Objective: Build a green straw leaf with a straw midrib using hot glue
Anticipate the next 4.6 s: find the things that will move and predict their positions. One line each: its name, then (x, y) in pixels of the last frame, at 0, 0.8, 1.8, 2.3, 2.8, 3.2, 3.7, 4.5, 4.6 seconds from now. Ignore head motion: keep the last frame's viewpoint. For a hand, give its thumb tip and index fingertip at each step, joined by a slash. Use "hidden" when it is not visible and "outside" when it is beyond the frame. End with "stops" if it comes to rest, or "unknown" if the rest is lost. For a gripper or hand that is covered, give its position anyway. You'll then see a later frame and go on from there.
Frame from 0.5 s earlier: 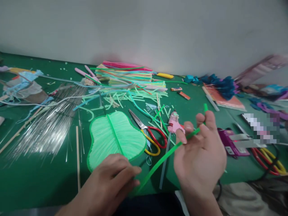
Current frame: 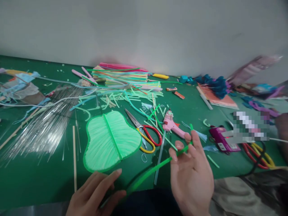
green leaf with midrib: (112, 141) (112, 141) (105, 135) (99, 130) (107, 147) (110, 146) stops
green pipe cleaner: (159, 166) (147, 158) (129, 147) (123, 143) (165, 158) (163, 152) (158, 151) (161, 148) (164, 145)
left hand: (122, 191)/(121, 173) (116, 182)/(118, 180) (95, 166)/(104, 151) (91, 158)/(98, 146) (105, 185)/(114, 174) (115, 177)/(120, 167) (115, 175)/(119, 165) (114, 173)/(120, 169) (114, 172)/(120, 170)
right hand: (189, 142)/(195, 132) (178, 153)/(192, 135) (144, 149)/(130, 147) (135, 141)/(123, 144) (132, 169)/(127, 168) (134, 165)/(130, 165) (131, 168)/(127, 168) (141, 162)/(133, 163) (146, 160)/(137, 162)

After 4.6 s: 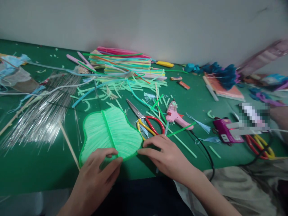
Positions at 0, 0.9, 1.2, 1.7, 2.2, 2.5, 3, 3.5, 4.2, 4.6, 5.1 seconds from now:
green leaf with midrib: (111, 136) (110, 136) (109, 136) (107, 138) (103, 141) stops
green pipe cleaner: (167, 136) (145, 133) (142, 132) (139, 132) (134, 137) (132, 134) (129, 134) (129, 133) (128, 134) stops
left hand: (116, 162)/(122, 160) (115, 163)/(122, 161) (115, 163)/(129, 157) (113, 164)/(126, 160) (108, 169)/(121, 164) (107, 168)/(121, 165) (106, 167)/(121, 164) (106, 167)/(121, 165) (107, 169)/(121, 166) (108, 168)/(121, 165) (108, 165)/(117, 156)
right hand: (149, 150)/(139, 152) (147, 142)/(143, 139) (143, 140)/(140, 138) (142, 141)/(137, 131) (138, 145)/(133, 134) (137, 142)/(130, 134) (134, 138)/(128, 131) (135, 138)/(129, 128) (135, 138)/(128, 135) (130, 147)/(125, 138) (120, 169)/(126, 138)

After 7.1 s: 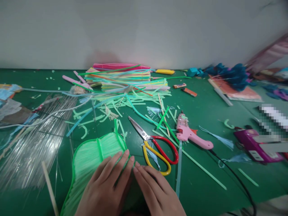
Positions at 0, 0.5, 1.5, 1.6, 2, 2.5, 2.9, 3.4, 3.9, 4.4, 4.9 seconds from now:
green pipe cleaner: (127, 151) (130, 159) (130, 158) (131, 159) (132, 160) (132, 162) (132, 163) (134, 163) (135, 165) (133, 162) (132, 163)
left hand: (128, 179)/(136, 161) (125, 213)/(132, 165) (118, 202)/(130, 165) (119, 203)/(130, 165) (122, 204)/(131, 165) (125, 206)/(131, 163) (121, 207)/(132, 164) (121, 215)/(133, 164) outside/(132, 165) outside/(132, 162) outside/(133, 163)
right hand: (142, 193)/(136, 173) (137, 200)/(134, 169) (123, 144)/(127, 145) (123, 143)/(126, 144) (123, 137)/(125, 136) (122, 135)/(114, 127) (124, 132)/(123, 117) (119, 134)/(116, 132) (117, 139)/(110, 132) (118, 136)/(105, 134) (117, 137)/(101, 136)

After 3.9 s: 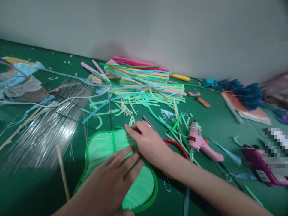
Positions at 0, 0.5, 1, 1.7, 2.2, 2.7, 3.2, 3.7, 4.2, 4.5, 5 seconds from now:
left hand: (126, 212)/(144, 163) outside/(146, 161) outside/(147, 162) (133, 214)/(147, 161) (128, 213)/(146, 162) (132, 212)/(146, 163) (137, 212)/(146, 162) (133, 207)/(146, 163) (132, 210)/(146, 162) (131, 209)/(146, 163) (134, 206)/(146, 163)
right hand: (132, 135)/(125, 127) (133, 133)/(120, 128) (133, 133)/(117, 129) (133, 135)/(117, 129) (134, 132)/(117, 128) (131, 130)/(119, 131) (132, 132)/(118, 132) (132, 128)/(124, 129) (132, 130)/(124, 129) (136, 131)/(128, 122) (163, 206)/(155, 196)

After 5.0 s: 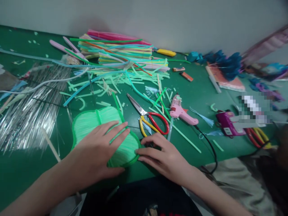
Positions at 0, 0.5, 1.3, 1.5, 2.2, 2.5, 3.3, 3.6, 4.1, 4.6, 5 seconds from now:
left hand: (121, 164)/(130, 133) (121, 164)/(130, 132) (120, 164)/(131, 131) (119, 164)/(137, 133) (119, 163)/(136, 134) (118, 164)/(133, 133) (117, 163)/(132, 134) (117, 165)/(133, 133) (116, 167)/(134, 134) unknown
right hand: (142, 159)/(137, 154) (142, 149)/(139, 151) (141, 146)/(136, 138) (141, 147)/(136, 139) (140, 148)/(135, 137) (139, 152)/(135, 139) (137, 151)/(136, 140) (140, 155)/(136, 139) (138, 155)/(134, 136) (137, 133)/(134, 134) (114, 109)/(117, 109)

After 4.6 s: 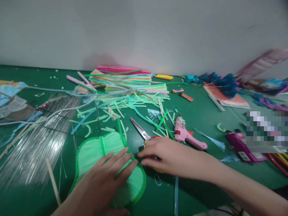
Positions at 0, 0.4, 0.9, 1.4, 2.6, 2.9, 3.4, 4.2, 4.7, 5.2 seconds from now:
green leaf with midrib: (107, 170) (107, 170) (107, 170) (107, 172) (107, 173) (107, 173) (107, 173) (107, 173) (107, 173) (114, 185)
green pipe cleaner: (134, 157) (135, 157) (135, 157) (135, 158) (135, 158) (135, 158) (134, 158) (135, 158) (135, 161) (128, 148)
right hand: (142, 164)/(139, 164) (118, 135)/(121, 135) (122, 134)/(124, 134) (125, 138)/(115, 133) (120, 132)/(114, 133) (121, 133)/(108, 133) (120, 133)/(107, 135) (115, 136)/(109, 138) (119, 134)/(110, 137) (155, 159)/(126, 169)

